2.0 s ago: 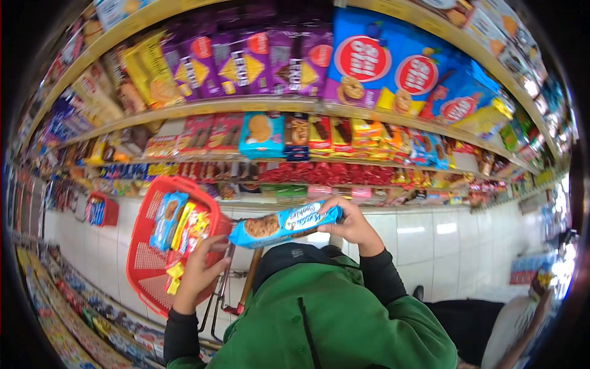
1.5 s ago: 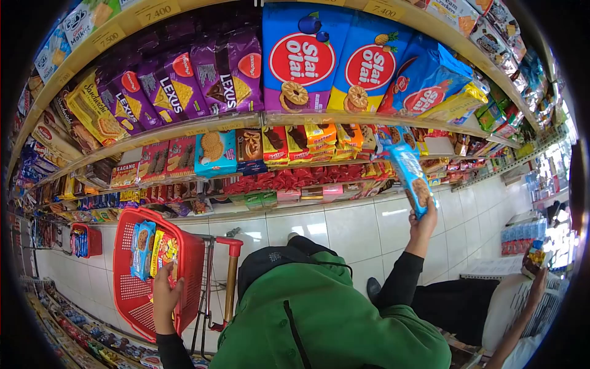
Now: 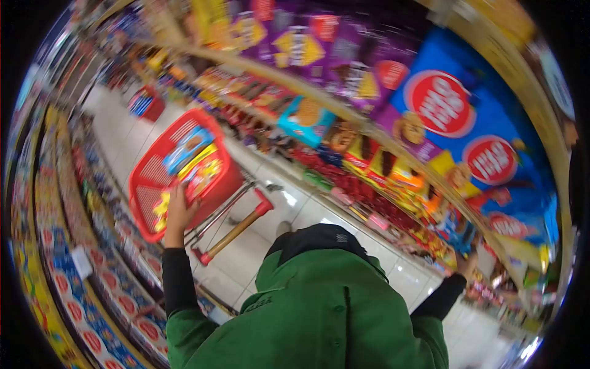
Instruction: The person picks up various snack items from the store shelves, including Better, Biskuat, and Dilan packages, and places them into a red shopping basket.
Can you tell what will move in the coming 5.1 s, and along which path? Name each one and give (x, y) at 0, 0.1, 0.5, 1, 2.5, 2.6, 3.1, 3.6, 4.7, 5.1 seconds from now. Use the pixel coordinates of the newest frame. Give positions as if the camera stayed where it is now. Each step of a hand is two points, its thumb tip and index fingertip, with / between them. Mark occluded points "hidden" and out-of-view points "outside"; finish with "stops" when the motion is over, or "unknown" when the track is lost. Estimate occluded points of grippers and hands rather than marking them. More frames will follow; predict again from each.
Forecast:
blue Dilan cookies pack: (189, 152) (189, 152) (189, 152) (189, 152) (186, 154) (178, 150) (196, 171) (233, 205) (452, 260) (463, 241)
left hand: (195, 200)/(185, 182) (170, 205)/(158, 189) (153, 255)/(144, 243) (156, 276)/(155, 249) (168, 157)/(172, 160) (161, 155)/(164, 158) (154, 180)/(163, 168) (191, 204)/(199, 185) (142, 175)/(155, 158) (138, 178)/(149, 160)
right hand: (458, 248)/(469, 242) (469, 246)/(470, 241) (439, 266)/(449, 267) (396, 255)/(406, 250) (379, 264)/(382, 264) (379, 261)/(381, 260) (308, 197)/(307, 190) (273, 206)/(277, 183) (457, 284)/(452, 283) (466, 247)/(462, 247)

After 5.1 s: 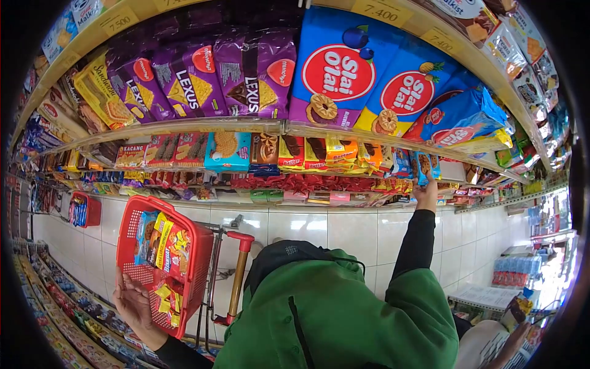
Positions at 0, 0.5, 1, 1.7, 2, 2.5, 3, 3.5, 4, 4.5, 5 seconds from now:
pair of blue Dilan cookies packs: (145, 236) (145, 236) (145, 236) (145, 236) (145, 234) (146, 234) (115, 243) (204, 262) (224, 276) (233, 272) (378, 197)
left hand: (119, 288)/(118, 266) (118, 289)/(117, 267) (116, 291)/(116, 269) (118, 277)/(114, 269) (139, 263)/(129, 254) (142, 261)/(129, 255) (113, 272)/(106, 270) (174, 301)/(163, 280) (198, 312)/(178, 292) (205, 303)/(192, 279) (158, 279)/(141, 262)
right hand: (428, 171)/(425, 174) (421, 164)/(419, 167) (421, 162)/(419, 167) (374, 223)/(375, 226) (366, 223)/(369, 224) (357, 237)/(360, 235) (329, 212)/(331, 207) (240, 257)/(220, 216) (251, 269)/(234, 249) (267, 263)/(253, 245) (412, 202)/(409, 192)

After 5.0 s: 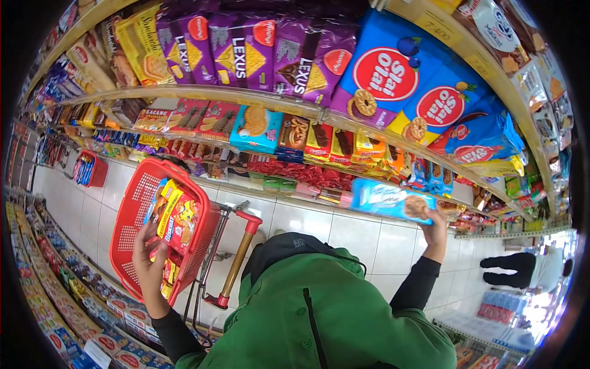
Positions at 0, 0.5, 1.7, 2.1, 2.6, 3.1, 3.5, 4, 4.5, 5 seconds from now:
pair of blue Dilan cookies packs: (394, 201) (456, 196) (449, 182) (447, 180) stops
brown and yellow Nextar pack: (162, 202) (162, 202) (162, 202) (162, 202) (162, 202) (162, 202) (161, 205) (153, 208) (145, 263) (236, 327)
shopping cart with red basket: (170, 232) (170, 232) (170, 232) (170, 232) (170, 232) (170, 232) (170, 232) (170, 232) (172, 234) (215, 259)
left hand: (164, 244)/(149, 223) (149, 241)/(139, 224) (138, 242)/(130, 228) (134, 244)/(127, 230) (122, 250)/(113, 237) (136, 229)/(136, 226) (154, 228)/(158, 234) (137, 225)/(137, 229) (138, 296)/(139, 301) (226, 350)/(229, 357)
right hand: (427, 209)/(425, 200) (464, 207)/(458, 208) (455, 181)/(453, 183) (448, 183)/(451, 181) (448, 195)/(459, 192) (404, 238)/(410, 246) (404, 234)/(409, 242) (306, 221)/(305, 214) (250, 253)/(248, 252) (304, 272)/(299, 272)

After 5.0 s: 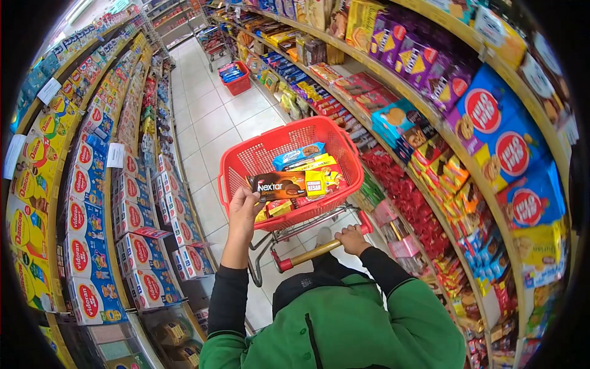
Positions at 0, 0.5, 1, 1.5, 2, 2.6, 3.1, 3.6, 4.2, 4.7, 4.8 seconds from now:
brown and yellow Nextar pack: (288, 185) (286, 260) (333, 285) (398, 285) (439, 291) (463, 297) (492, 307) (491, 278) (489, 275) (488, 277) (493, 277)
shopping cart with red basket: (291, 181) (296, 215) (306, 227) (316, 234) (310, 220) stops
left hand: (256, 193)/(251, 199) (253, 259)/(248, 267) (294, 291)/(288, 298) (354, 291)/(350, 295) (424, 294)/(421, 282) (426, 275)/(428, 258) (405, 267)/(404, 252) (401, 264)/(401, 251) (400, 264)/(402, 255) (372, 246)/(376, 236) (360, 240)/(362, 230)
right hand: (344, 242)/(339, 240) (338, 298)/(342, 287) (363, 303)/(363, 297) (396, 293)/(393, 284) (455, 295)/(454, 281) (480, 306)/(478, 303) (494, 322)/(491, 322) (493, 287)/(493, 285) (491, 279)/(489, 279) (483, 280)/(484, 278) (489, 282)/(489, 284)

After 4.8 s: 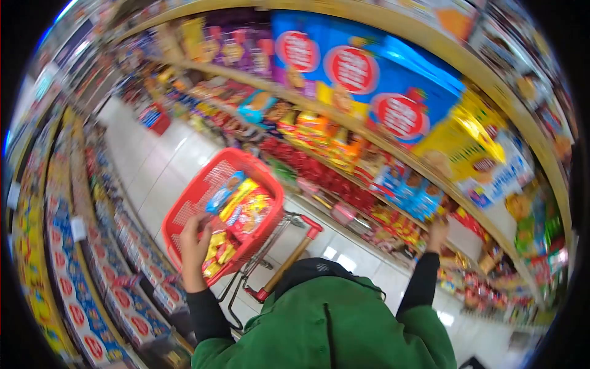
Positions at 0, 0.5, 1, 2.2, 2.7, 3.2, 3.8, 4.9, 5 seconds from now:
brown and yellow Nextar pack: (234, 198) (234, 198) (234, 198) (228, 178) (218, 170) (218, 180) (261, 212) (452, 231) (452, 226)
shopping cart with red basket: (228, 220) (228, 220) (228, 220) (225, 202) stops
left hand: (208, 225)/(206, 217) (179, 220)/(177, 212) (169, 199)/(168, 193) (218, 181)/(218, 183) (208, 173)/(208, 174) (191, 186)/(197, 181) (226, 207)/(235, 195) (190, 182)/(193, 174) (188, 183)/(192, 175)
right hand: (437, 216)/(440, 218) (317, 223)/(321, 213) (294, 229)/(300, 222) (294, 223)/(299, 217) (294, 223)/(298, 216) (300, 204)/(303, 196) (299, 217)/(294, 206) (453, 248)/(450, 247) (452, 239)/(448, 239)

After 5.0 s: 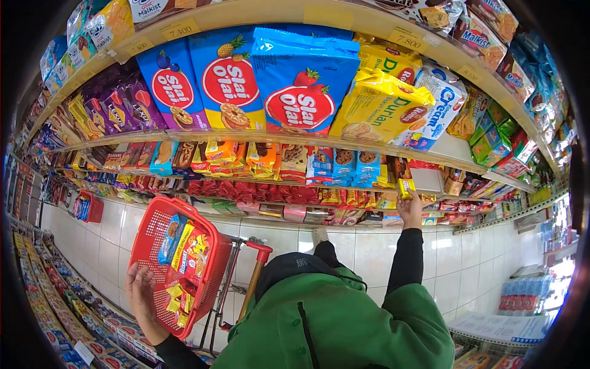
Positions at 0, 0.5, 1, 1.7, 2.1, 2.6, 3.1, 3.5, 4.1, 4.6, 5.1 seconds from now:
blue Dilan cookies pack: (172, 239) (172, 239) (172, 239) (172, 239) (172, 239) (172, 239) (174, 237) (175, 238) (177, 239) (150, 233) (193, 256)
left hand: (137, 274)/(136, 263) (134, 275)/(133, 264) (135, 276)/(133, 266) (131, 281)/(127, 273) (173, 287)/(166, 277) (164, 268)/(160, 267) (170, 261)/(158, 254) (171, 261)/(159, 253) (167, 259)/(162, 253) (140, 256)/(131, 244) (167, 285)/(159, 277)
right hand: (409, 189)/(406, 189) (396, 178)/(395, 178) (394, 177)/(395, 177) (386, 237)/(387, 238) (372, 251)/(373, 251) (370, 255)/(370, 253) (378, 262)/(378, 260) (374, 260)/(374, 257) (371, 268)/(372, 268) (341, 240)/(344, 236) (229, 240)/(219, 238)

